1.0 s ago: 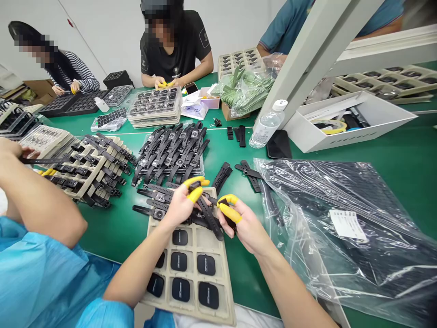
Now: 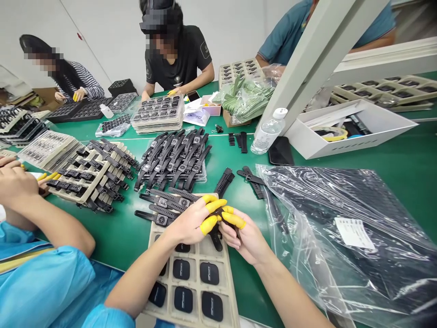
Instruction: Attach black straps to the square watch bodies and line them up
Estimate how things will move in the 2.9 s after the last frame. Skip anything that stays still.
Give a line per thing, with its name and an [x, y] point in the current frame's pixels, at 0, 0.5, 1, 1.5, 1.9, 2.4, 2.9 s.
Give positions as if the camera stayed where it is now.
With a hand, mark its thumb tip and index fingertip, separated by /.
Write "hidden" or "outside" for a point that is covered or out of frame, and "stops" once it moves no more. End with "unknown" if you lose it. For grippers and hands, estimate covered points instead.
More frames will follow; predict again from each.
black square watch with strap: [220, 215] [218, 218] [216, 209] [209, 199] [212, 200] [203, 206] [194, 144]
left hand: [215, 218]/[228, 202] [214, 220]/[222, 208] [213, 215]/[222, 197] [207, 200]/[209, 187] [212, 203]/[213, 191] [186, 210]/[194, 199] [169, 100]/[163, 121]
right hand: [223, 210]/[225, 220] [217, 213]/[221, 220] [218, 211]/[221, 219] [218, 211]/[218, 215] [220, 213]/[220, 209] [222, 222]/[217, 225] [210, 166]/[207, 166]

